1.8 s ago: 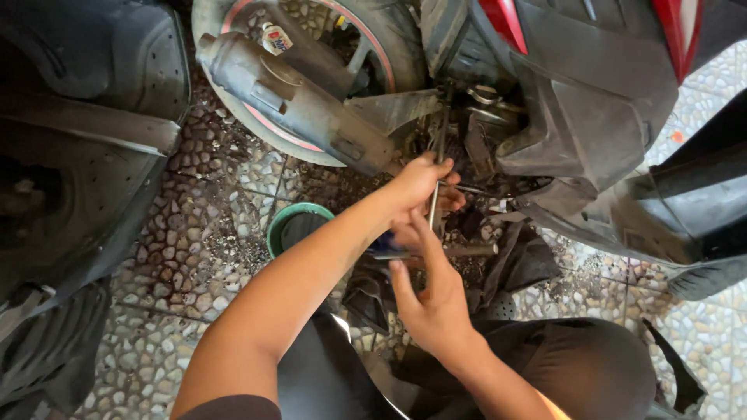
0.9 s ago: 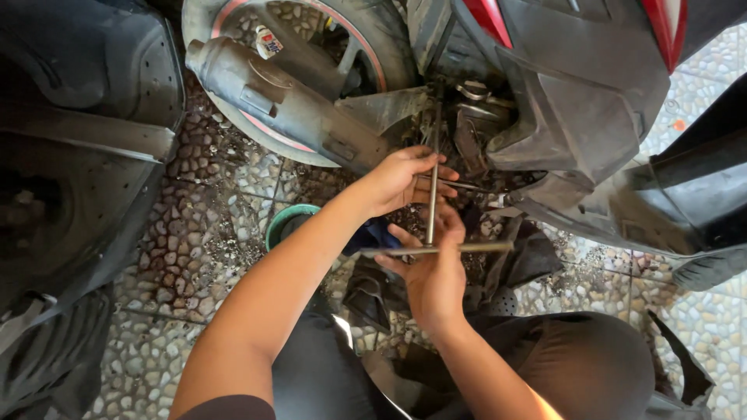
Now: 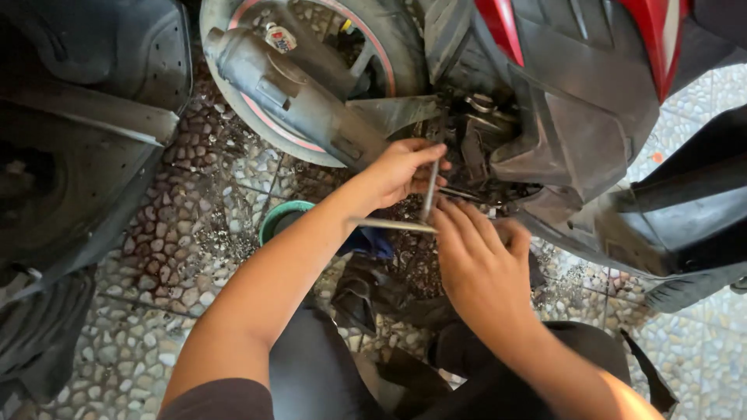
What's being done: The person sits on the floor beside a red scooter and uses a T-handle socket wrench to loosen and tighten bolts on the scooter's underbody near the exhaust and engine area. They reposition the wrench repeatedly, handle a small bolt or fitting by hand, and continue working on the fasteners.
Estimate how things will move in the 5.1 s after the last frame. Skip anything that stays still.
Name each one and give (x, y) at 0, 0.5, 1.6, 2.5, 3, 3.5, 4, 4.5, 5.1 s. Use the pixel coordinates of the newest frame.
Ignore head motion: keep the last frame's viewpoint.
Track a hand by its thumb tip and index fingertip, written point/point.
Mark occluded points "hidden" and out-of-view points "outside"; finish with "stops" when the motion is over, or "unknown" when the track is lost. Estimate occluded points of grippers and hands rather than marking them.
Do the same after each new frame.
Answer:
T-handle socket wrench: (432, 183) (438, 182) (435, 187) (435, 186) (432, 189) (430, 190) (442, 188) (430, 192) (448, 193)
left hand: (439, 146)/(442, 154) (442, 153)/(451, 156) (443, 154)/(446, 162) (443, 150)/(446, 158) (443, 155)/(446, 162) (444, 154)/(446, 161) (447, 162)/(452, 160) (441, 165)/(448, 164) (443, 171)/(459, 161)
right hand: (443, 247)/(437, 214) (434, 200)/(384, 188) (475, 229)/(516, 177) (434, 260)/(471, 216) (457, 220)/(490, 170) (382, 259)/(389, 215) (419, 272)/(442, 228) (458, 245)/(492, 200) (436, 232)/(409, 221)

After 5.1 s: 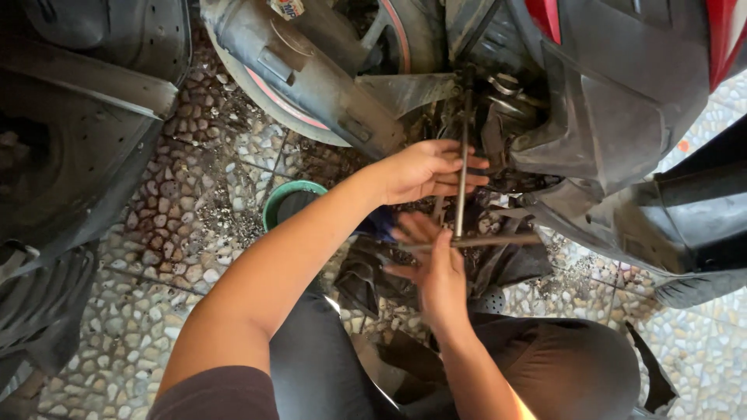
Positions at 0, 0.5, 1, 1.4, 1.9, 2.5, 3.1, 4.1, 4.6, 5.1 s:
T-handle socket wrench: (462, 187) (455, 181) (451, 181) (450, 178) (438, 177) (435, 177) (438, 179) (444, 180) (438, 186) (444, 182)
left hand: (459, 162)/(477, 151) (455, 151)/(467, 149) (459, 149)/(466, 147) (459, 144)/(468, 146) (455, 141)/(463, 144) (457, 143)/(458, 150) (459, 154)/(456, 158) (449, 153)/(464, 157) (456, 154)/(459, 154) (458, 148)/(464, 152)
right hand: (447, 231)/(416, 215) (502, 234)/(508, 194) (446, 236)/(475, 169) (396, 271)/(409, 215) (406, 274)/(417, 220) (423, 212)/(407, 208) (424, 225)/(410, 220) (436, 232)/(387, 224) (495, 220)/(527, 176) (364, 259)/(378, 232)

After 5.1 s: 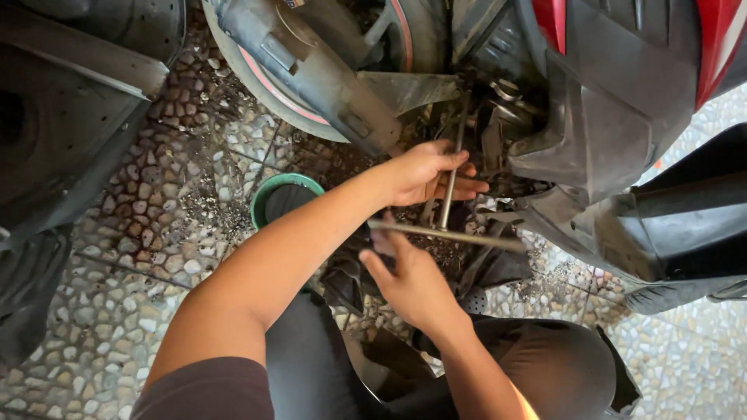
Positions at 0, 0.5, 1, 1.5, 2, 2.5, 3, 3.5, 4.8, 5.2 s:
T-handle socket wrench: (451, 183) (447, 182) (449, 180) (436, 175) (463, 180) (487, 195) (463, 185) (466, 182) (466, 190) (478, 199)
left hand: (465, 150)/(470, 154) (463, 149)/(467, 154) (465, 151)/(469, 155) (458, 144)/(463, 154) (453, 171)/(448, 221) (438, 207)/(408, 207) (431, 131)/(447, 153) (451, 160)/(454, 188) (469, 207)/(418, 196) (392, 225)/(441, 234)
right hand: (366, 258)/(381, 231) (417, 260)/(457, 214) (489, 219)/(516, 173) (400, 234)/(405, 220) (486, 198)/(430, 193) (559, 248)/(621, 232) (440, 245)/(444, 246) (466, 210)/(467, 174) (449, 171)/(461, 170) (464, 169)/(469, 173)

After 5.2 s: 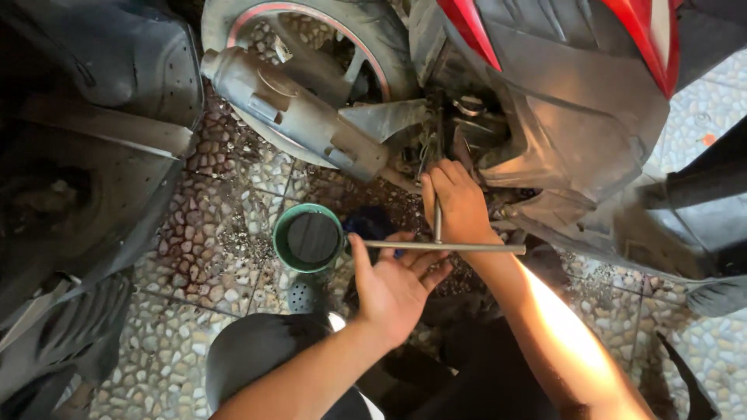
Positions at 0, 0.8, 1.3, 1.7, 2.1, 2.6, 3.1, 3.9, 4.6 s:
T-handle socket wrench: (438, 204) (408, 175) (427, 201) (420, 196) (424, 193) (413, 195) (416, 198) (426, 227) (443, 264)
left hand: (357, 235)/(407, 240) (422, 216)/(395, 190) (450, 262)/(429, 236) (430, 270)/(406, 254) (403, 279)/(354, 268) (408, 218)/(391, 217) (434, 239)/(412, 211) (433, 293)/(436, 268) (476, 336)/(446, 331)
right hand: (424, 178)/(429, 182) (445, 176)/(440, 147) (436, 166)/(413, 166) (427, 173)/(406, 172) (435, 150)/(426, 165) (420, 162)/(420, 170) (424, 158)/(420, 165) (418, 208)/(409, 205) (432, 219)/(432, 225)

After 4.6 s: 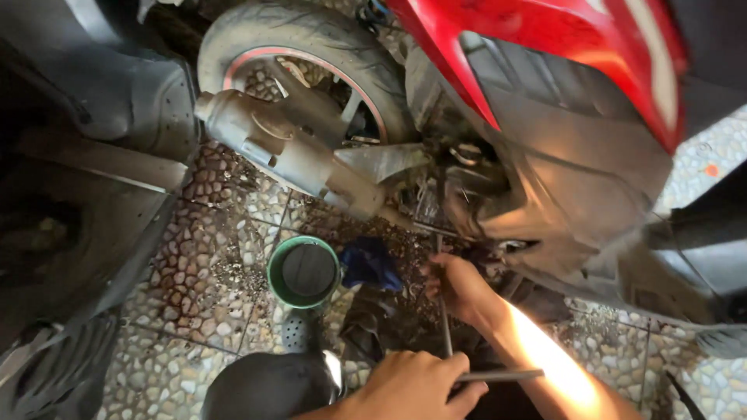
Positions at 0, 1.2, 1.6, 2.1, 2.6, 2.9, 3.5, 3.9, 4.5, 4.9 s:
T-handle socket wrench: (444, 309) (441, 285) (428, 283) (434, 303) (422, 294) (423, 281) (400, 270) (387, 272) (408, 287) (410, 284)
folding metal passenger footpeg: (460, 212) (460, 212) (460, 212) (460, 212) (460, 212) (460, 212) (466, 225) (470, 236) hidden hidden
left hand: (477, 396)/(447, 387) (446, 321)/(442, 304) (433, 299)/(415, 299) (466, 396)/(474, 379) (446, 394)/(414, 383) (426, 381)/(407, 375) (357, 347)/(369, 355) (335, 352)/(355, 357) (384, 370)/(387, 364) (406, 360)/(387, 360)
right hand: (432, 258)/(433, 264) (437, 255)/(434, 258) (436, 253)/(432, 264) (426, 245)/(408, 247) (428, 217)/(422, 224) (429, 218)/(427, 217) (447, 213)/(456, 180) (428, 264)/(441, 264) (415, 253)/(420, 238) (418, 247)/(422, 229)

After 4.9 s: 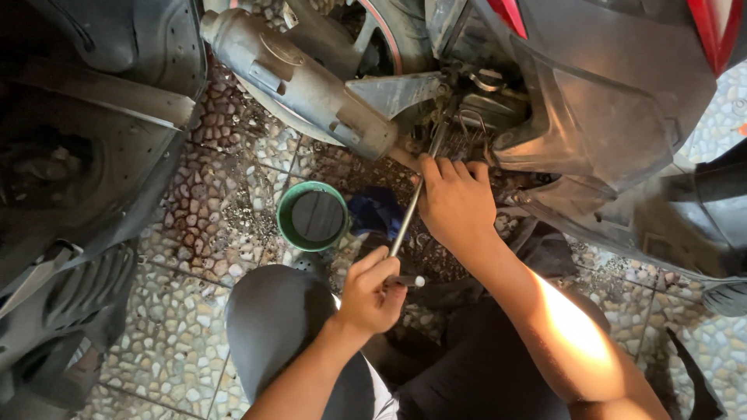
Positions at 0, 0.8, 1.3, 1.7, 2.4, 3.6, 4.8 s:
T-handle socket wrench: (411, 210) (424, 204) (439, 203) (437, 187) (425, 204) (427, 229) (419, 182)
left hand: (404, 280)/(384, 285) (410, 268)/(406, 244) (462, 272)/(447, 241) (425, 227)/(423, 274) (326, 188)/(348, 229) (341, 237)/(349, 265) (418, 195)/(419, 203)
right hand: (421, 177)/(426, 159) (429, 210)/(444, 186) (411, 280)/(399, 273) (410, 269)/(406, 278) (406, 273)/(422, 281) (434, 319)/(454, 306) (406, 295)/(389, 275)

